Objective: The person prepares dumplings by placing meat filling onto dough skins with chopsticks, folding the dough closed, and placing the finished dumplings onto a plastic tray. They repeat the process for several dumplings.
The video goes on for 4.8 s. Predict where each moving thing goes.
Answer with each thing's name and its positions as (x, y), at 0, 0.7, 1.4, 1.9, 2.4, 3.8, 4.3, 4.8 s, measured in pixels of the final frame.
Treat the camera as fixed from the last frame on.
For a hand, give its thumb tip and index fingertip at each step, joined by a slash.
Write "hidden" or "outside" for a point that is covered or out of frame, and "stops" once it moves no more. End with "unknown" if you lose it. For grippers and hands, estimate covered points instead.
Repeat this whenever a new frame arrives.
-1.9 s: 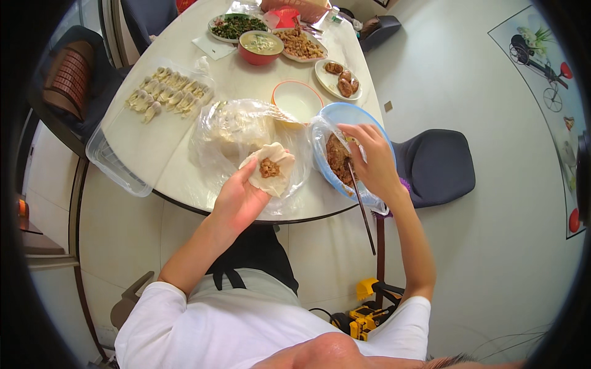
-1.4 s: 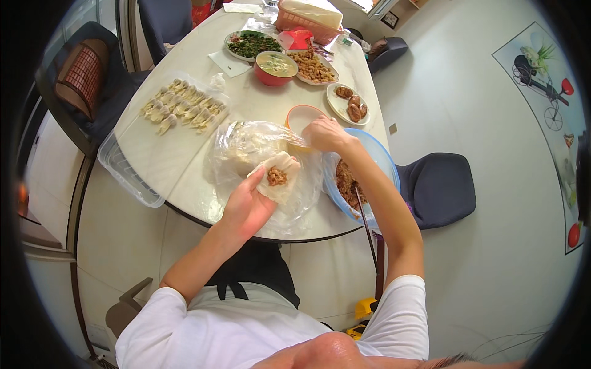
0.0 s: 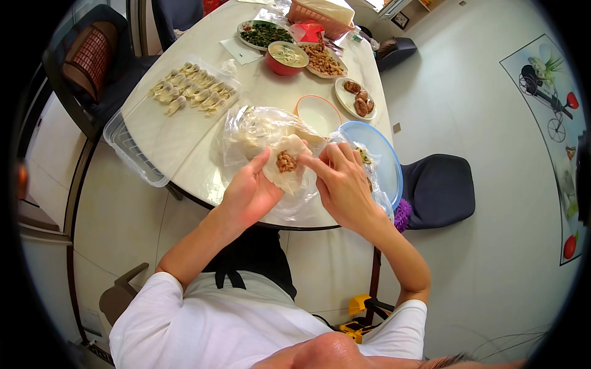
filled dumpling wrapper: (287, 163) (292, 171) (292, 176) (294, 173) (292, 174) (288, 187) (281, 193) (284, 191)
left hand: (269, 146)/(294, 139) (272, 153)/(302, 149) (304, 184)/(317, 165) (293, 169)/(313, 165) (279, 162)/(293, 162) (279, 187)/(286, 178) (278, 193)/(284, 183) (284, 193)/(282, 183)
right hand: (319, 178)/(305, 162) (326, 194)/(313, 175) (317, 173)/(323, 169) (324, 187)/(339, 154) (288, 198)/(304, 167) (295, 194)/(300, 178) (290, 199)/(294, 187) (294, 200)/(295, 188)

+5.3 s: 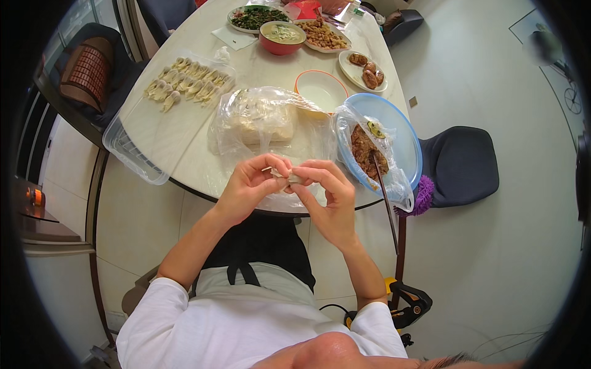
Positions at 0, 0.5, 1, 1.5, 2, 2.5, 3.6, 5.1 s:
filled dumpling wrapper: (290, 177) (295, 174) (292, 173) (291, 168) (189, 115) (177, 98) (178, 105) (178, 105)
left hand: (285, 183)/(285, 174) (285, 181)/(287, 171) (293, 187)/(290, 167) (282, 175)/(280, 165) (189, 123)/(187, 114) (176, 102)/(174, 102) (241, 128)/(239, 128) (241, 123)/(256, 98)
right hand: (294, 189)/(296, 169) (295, 183)/(299, 163) (298, 183)/(303, 161) (308, 176)/(311, 153) (314, 179)/(318, 162) (319, 180)/(320, 167) (293, 145)/(292, 126) (261, 102)/(261, 98)

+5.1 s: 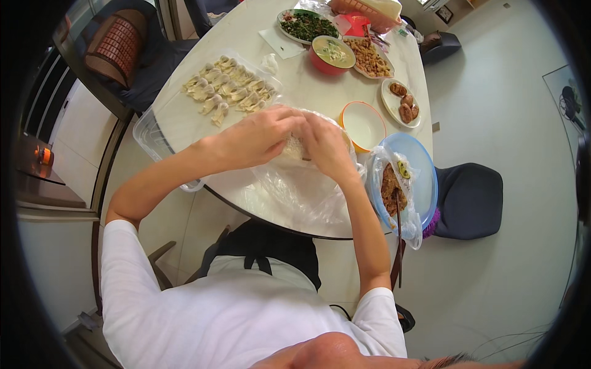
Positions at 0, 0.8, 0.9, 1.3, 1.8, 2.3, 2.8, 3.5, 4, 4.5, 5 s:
clear smiley plastic bag of wrappers: (297, 144) (306, 150) (306, 157) (307, 163) (306, 162) (303, 159) (314, 160) (306, 165) (307, 165) (308, 166) (315, 160)
left hand: (284, 144)/(303, 123) (282, 172)/(297, 145) (288, 185)/(302, 168) (301, 179)/(308, 152) (319, 142)/(315, 136) (308, 121)/(306, 121) (294, 136)/(325, 124) (274, 188)/(255, 187) (266, 171)/(287, 163) (269, 176)/(281, 174) (271, 173)/(285, 164)
right hand: (305, 124)/(304, 118) (330, 144)/(330, 140) (335, 149)/(334, 145) (329, 165)/(333, 150) (330, 164)/(340, 144) (331, 158)/(339, 142) (330, 175)/(340, 172) (298, 212)/(306, 206) (289, 209)/(294, 207) (296, 213)/(300, 206) (308, 214)/(311, 208)

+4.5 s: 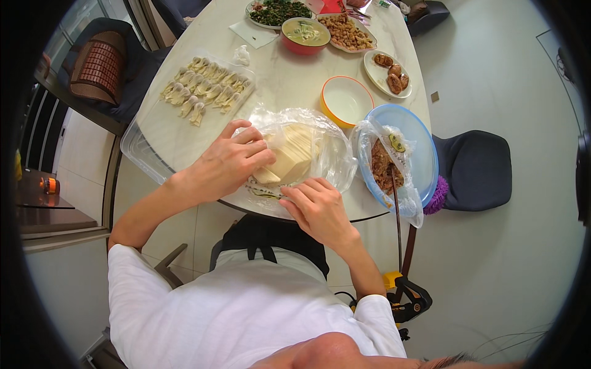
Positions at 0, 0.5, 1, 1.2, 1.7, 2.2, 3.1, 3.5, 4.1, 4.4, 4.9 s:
dark chopsticks: (397, 215) (397, 215) (397, 215) (397, 215) (397, 215) (397, 215) (398, 216) (426, 202) (429, 199) stops
clear smiley plastic bag of wrappers: (293, 152) (300, 145) (280, 121) (264, 108) (270, 127) stops
stack of square dough wrappers: (277, 161) (276, 154) (252, 150) (273, 163) (272, 169) (315, 182) (321, 172) (311, 180) stops
left hand: (252, 167)/(263, 164) (249, 164)/(260, 154) (237, 148)/(245, 122) (271, 162)/(277, 143) (265, 163)/(276, 144) (318, 178)/(320, 158) (321, 211)/(324, 188) (349, 221)/(361, 205) (359, 214)/(366, 200) (356, 214)/(362, 201) (355, 213)/(360, 200)
right hand: (284, 201)/(287, 193) (297, 201)/(299, 194) (282, 98)/(289, 99) (281, 76)/(286, 77) (314, 191)/(316, 188) (328, 214)/(328, 205) (388, 220)/(394, 215) (438, 209)/(422, 202) (437, 197)/(420, 197) stops

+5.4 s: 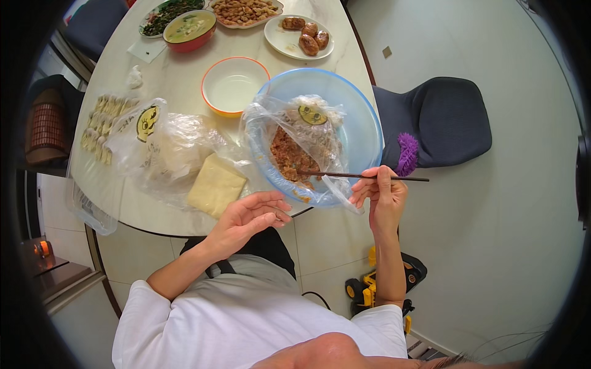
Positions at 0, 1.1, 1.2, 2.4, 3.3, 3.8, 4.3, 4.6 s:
dark chopsticks: (364, 176) (271, 225) (268, 227) (259, 244) (249, 253) (296, 261) (340, 215) (302, 232)
left hand: (272, 215)/(282, 196) (229, 236)/(243, 223) (226, 236)/(240, 224) (201, 200)/(194, 193) (195, 176)/(217, 158) (203, 177)/(225, 160) (197, 174)/(227, 162) (173, 173)/(210, 151)
right hand: (385, 166)/(363, 175) (326, 228)/(302, 216) (319, 232)/(298, 219) (302, 246)/(286, 233) (308, 253)/(289, 236) (370, 259)/(348, 238) (371, 202)/(363, 194) (335, 231)/(336, 229)

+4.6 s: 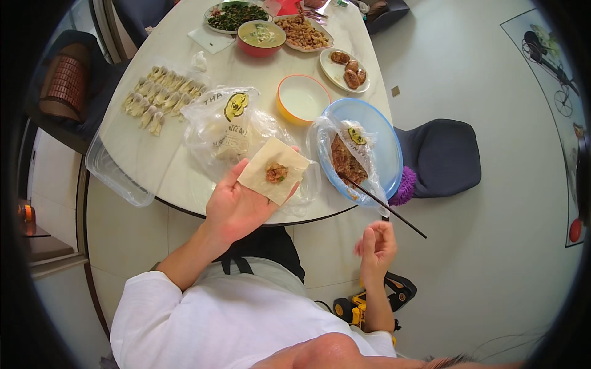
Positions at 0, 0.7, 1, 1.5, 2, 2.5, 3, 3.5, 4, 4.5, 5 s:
filled dumpling wrapper: (275, 172) (249, 178) (252, 173) (249, 177) (247, 177) (249, 181) (258, 193) (262, 193) (262, 197) (273, 196) (269, 190)
left hand: (244, 157)/(281, 146) (227, 154)/(258, 138) (231, 152)/(259, 138) (227, 155)/(259, 141) (226, 154)/(257, 139) (223, 157)/(259, 144) (227, 163)/(276, 160) (238, 182)/(280, 168) (267, 203)/(275, 185) (264, 199)/(271, 189) (266, 195)/(270, 187)
right hand: (368, 226)/(368, 225) (314, 107)/(301, 96) (298, 154)/(279, 137) (269, 199)/(248, 189) (284, 181)/(263, 170) (263, 219)/(254, 207) (264, 224)/(254, 219) (274, 209)/(276, 198) (278, 202)/(295, 176) (276, 204)/(278, 190) (281, 193)/(280, 186)

